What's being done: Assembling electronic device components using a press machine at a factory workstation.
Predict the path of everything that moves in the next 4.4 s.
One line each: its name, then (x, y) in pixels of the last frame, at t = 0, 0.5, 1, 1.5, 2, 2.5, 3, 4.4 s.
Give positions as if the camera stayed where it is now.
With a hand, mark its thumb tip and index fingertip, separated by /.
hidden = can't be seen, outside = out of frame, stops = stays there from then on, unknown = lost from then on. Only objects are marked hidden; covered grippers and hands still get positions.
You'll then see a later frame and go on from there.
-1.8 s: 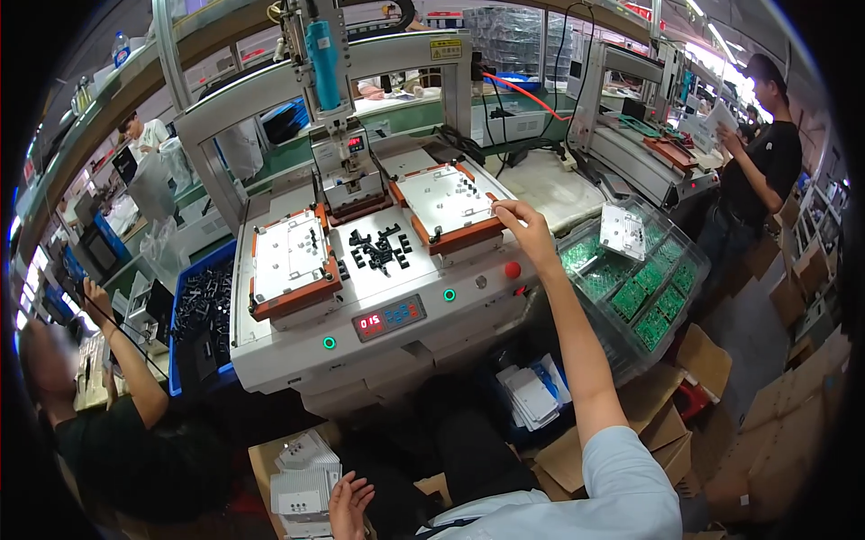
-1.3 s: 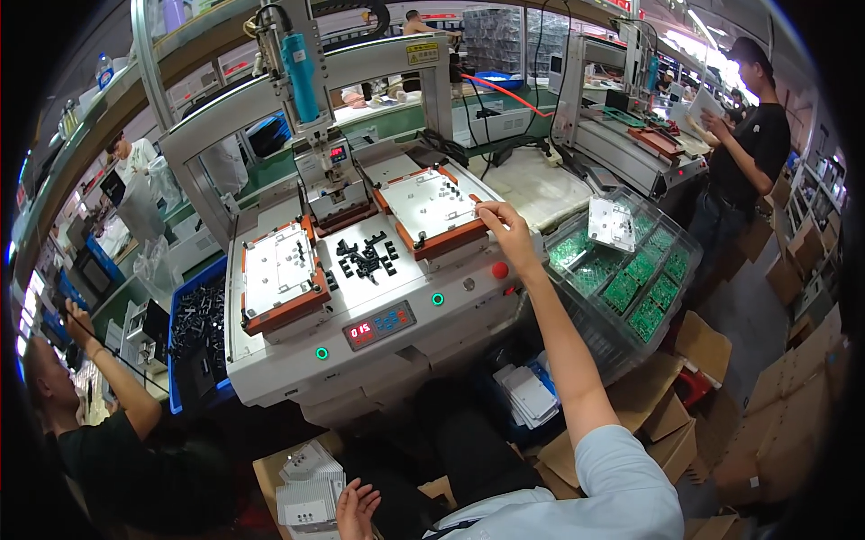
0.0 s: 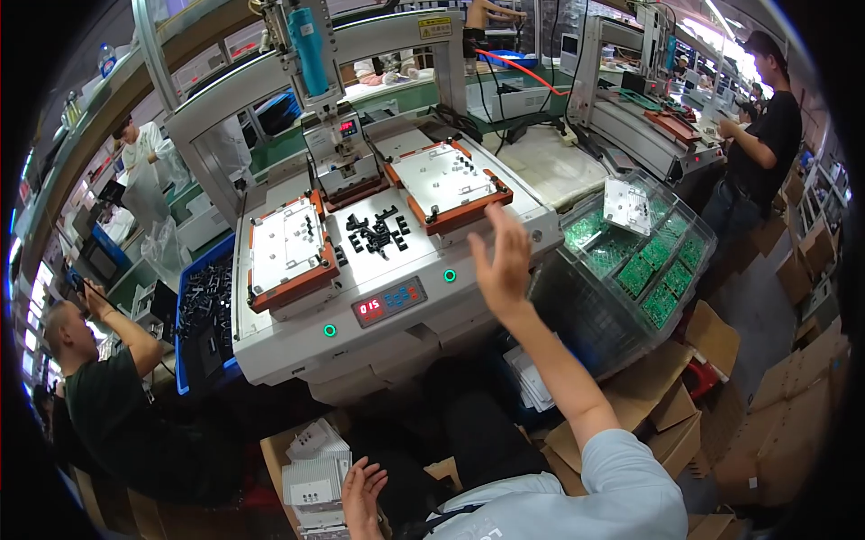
white ribbed housing plate: (286, 244) (286, 244) (286, 244) (286, 244) (286, 244) (286, 244) (286, 244) (360, 233)
left hand: (356, 467)/(364, 459) (361, 467)/(368, 459) (364, 466)/(371, 458) (365, 467)/(372, 458) (329, 506)/(311, 502) (335, 509)/(321, 509) (339, 508)/(323, 508) (324, 499)/(314, 503)
right hand: (478, 235)/(491, 210) (451, 291)/(450, 266) (457, 292)/(455, 274) (461, 287)/(461, 269) (310, 188)/(324, 189) (318, 204)/(334, 206) (312, 241)/(339, 245) (412, 214)/(401, 215)

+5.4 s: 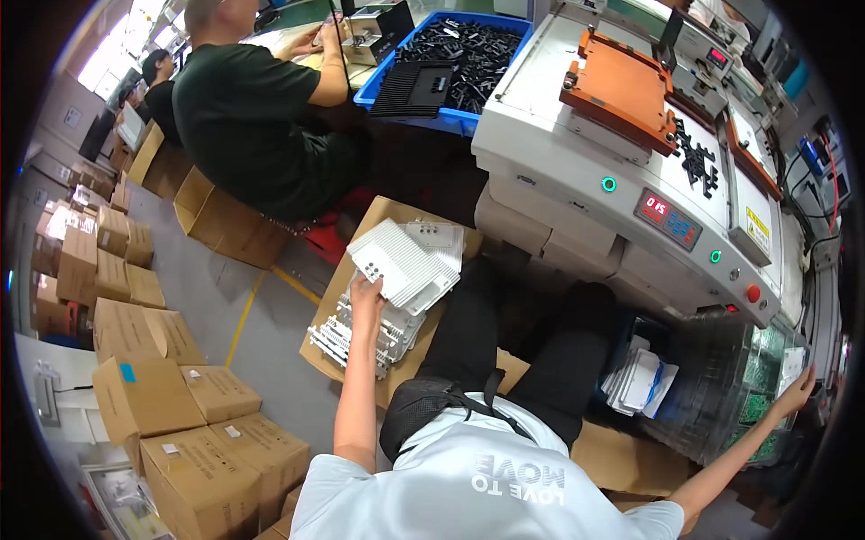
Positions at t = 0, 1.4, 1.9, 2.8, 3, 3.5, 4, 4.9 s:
white ribbed housing plate: (401, 266) (515, 299) (510, 317) (537, 334) (536, 337) (522, 348) (532, 342) (545, 358)
small white cover plate: hidden hidden hidden (652, 377) (652, 377) (644, 376) (666, 357) (585, 366)
small black plastic clip: hidden hidden (712, 189) (571, 325) (565, 333) (544, 338) (558, 337) hidden
left hand: (381, 280)/(371, 273) (460, 296)/(458, 270) (461, 280)/(463, 267) (511, 291)/(506, 284) (500, 282)/(502, 279) (491, 290)/(499, 293) (501, 289)/(504, 289) (535, 301)/(535, 300)
right hand: (795, 371)/(800, 361) (698, 191)/(710, 195) (718, 199)/(718, 199) (567, 329)/(577, 314) (568, 326)/(569, 316) (619, 388)/(657, 383) (649, 384)/(663, 371) (570, 352)/(585, 327)

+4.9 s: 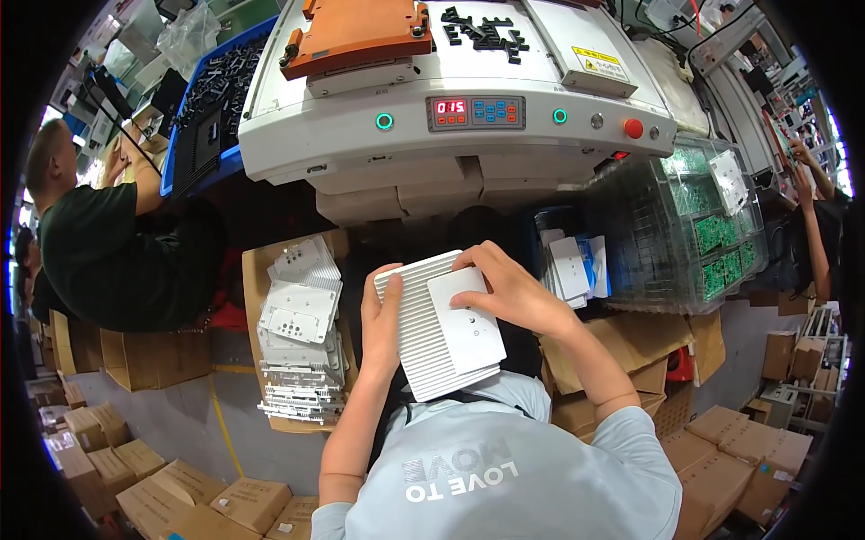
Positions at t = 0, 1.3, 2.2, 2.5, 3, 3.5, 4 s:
white ribbed housing plate: (435, 325) outside (356, 10) outside stops
left hand: (396, 276)/(402, 271) (311, 309)/(304, 298) (305, 322)/(299, 315) (302, 337)/(296, 328) (303, 334)/(300, 326) (302, 335)/(299, 326) (299, 329)/(283, 324)
right hand: (460, 302)/(463, 268) outside outside outside outside outside (418, 34)/(423, 24)

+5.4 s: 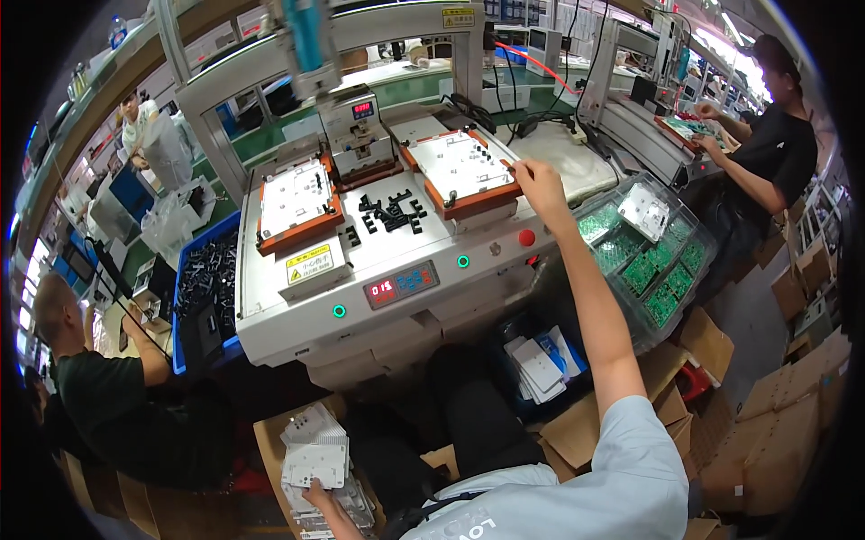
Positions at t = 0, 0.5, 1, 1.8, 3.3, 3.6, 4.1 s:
white ribbed housing plate: (461, 165) (461, 165) (459, 165) (613, 163) (638, 218) stops
white ribbed housing plate: (315, 462) (309, 469) (285, 467) (319, 458) (425, 423) (416, 406) (368, 416)
left hand: (313, 476)/(303, 473) (305, 485)/(298, 478) (302, 475)/(290, 460) (346, 455)/(350, 430) (393, 432)/(394, 425) (449, 461)/(416, 421) (372, 458)/(362, 435)
right hand: (521, 160)/(521, 160) (462, 124)/(474, 128) (473, 151)/(490, 153) (640, 169)/(650, 181) (447, 408)/(438, 400) (431, 410)/(437, 393) (411, 240)/(417, 227)

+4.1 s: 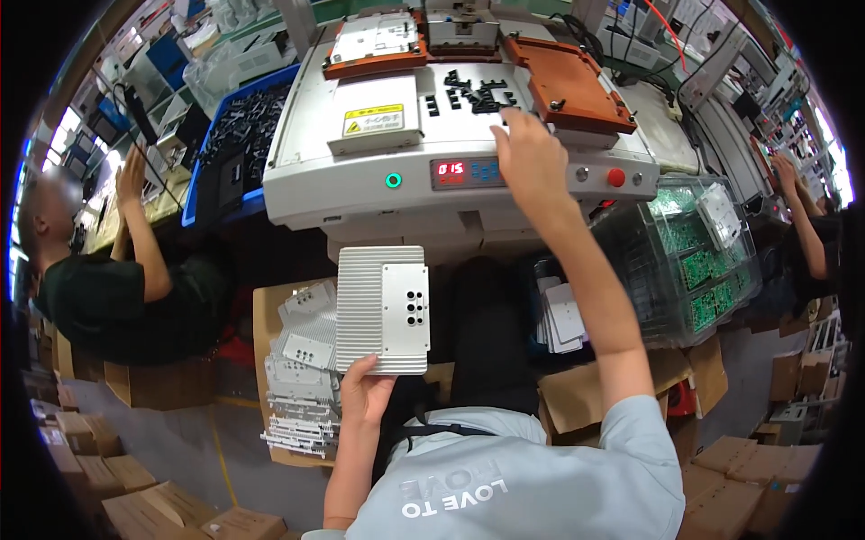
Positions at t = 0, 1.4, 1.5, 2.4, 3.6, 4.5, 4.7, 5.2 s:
white ribbed housing plate: (383, 310) (367, 309) (370, 309) (425, 335) (448, 336) (456, 323) (466, 323) (473, 321)
small white cover plate: (565, 312) (565, 312) (565, 312) (558, 307) (502, 319) (447, 325) (445, 329) (448, 335)
small black plastic clip: (506, 119) (414, 273) (416, 277) (455, 326) (482, 334) (493, 316) (499, 315) (507, 318)
left hand: (374, 359)/(369, 330) (423, 373)/(408, 349) (424, 374)/(410, 348) (409, 354)/(402, 335) (435, 352)/(437, 333) (426, 332)/(451, 337) (427, 334)/(461, 331) (433, 346)/(464, 333)
right hand: (495, 132)/(505, 121) (426, 288)/(429, 275) (427, 290)/(431, 276) (549, 323)/(577, 300) (502, 339)/(516, 311) (449, 351)/(460, 320) (448, 357)/(461, 322) (448, 369)/(466, 325)

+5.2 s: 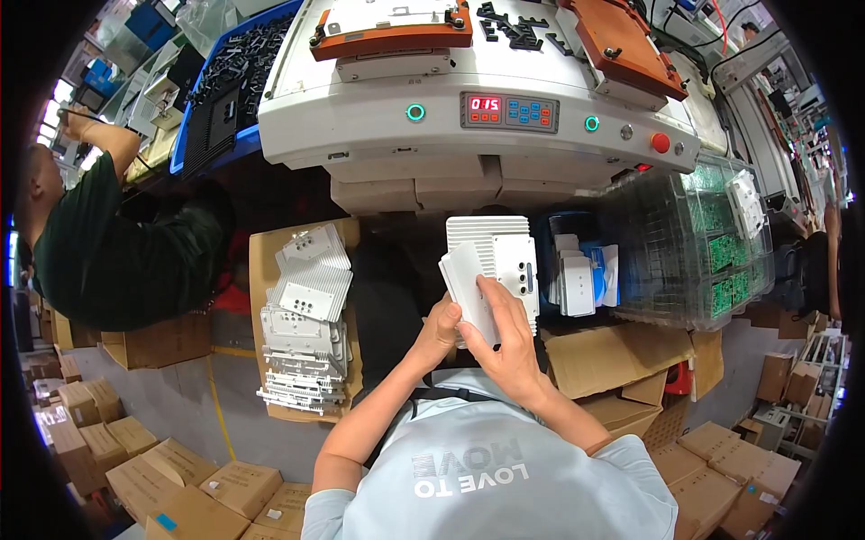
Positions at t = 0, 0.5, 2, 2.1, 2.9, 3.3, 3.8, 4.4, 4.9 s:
white ribbed housing plate: (492, 277) (486, 271) (448, 260) (439, 259) (463, 279) (444, 293) (676, 38) (602, 37) (603, 38)
small white cover plate: (469, 293) (469, 292) (436, 290) (464, 276) (491, 276) hidden hidden hidden hidden
small black plastic clip: (530, 277) (525, 273) (486, 244) (483, 245) hidden hidden hidden hidden hidden
left hand: (449, 303)/(479, 288) (446, 303)/(472, 294) (422, 310)/(440, 276) (438, 300)/(436, 270) (444, 312)/(419, 252) (393, 270)/(433, 258) (356, 287)/(373, 254) (336, 292)/(346, 263) (335, 298)/(345, 266)
right hand: (464, 330)/(487, 281) (471, 328)/(495, 280) (458, 329)/(464, 292) (484, 296)/(491, 263) (498, 285)/(501, 260) (515, 315)/(519, 289) (724, 42)/(710, 46) (632, 29)/(643, 50) (638, 12)/(637, 18)

